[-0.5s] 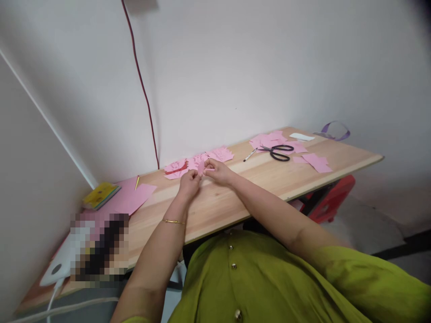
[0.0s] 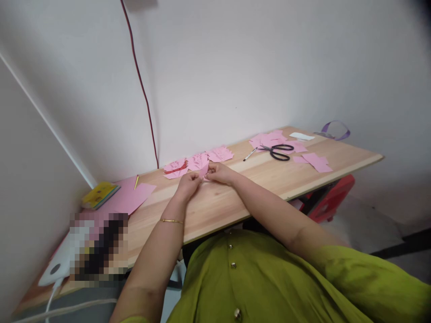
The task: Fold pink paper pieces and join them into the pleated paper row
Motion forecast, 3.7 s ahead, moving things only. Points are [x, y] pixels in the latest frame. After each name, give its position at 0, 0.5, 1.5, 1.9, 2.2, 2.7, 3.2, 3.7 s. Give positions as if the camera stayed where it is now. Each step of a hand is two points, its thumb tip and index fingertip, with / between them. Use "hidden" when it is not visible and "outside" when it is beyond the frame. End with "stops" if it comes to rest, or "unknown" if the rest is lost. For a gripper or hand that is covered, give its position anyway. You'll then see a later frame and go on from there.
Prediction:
left hand: [205, 179]/[201, 182] [204, 174]/[201, 177] [202, 174]/[199, 175] [201, 173]/[198, 174] stops
right hand: [205, 178]/[205, 175] [203, 175]/[205, 171] [203, 174]/[203, 171] [202, 173]/[203, 169] [204, 173]/[205, 169] [203, 167]/[205, 169] stops

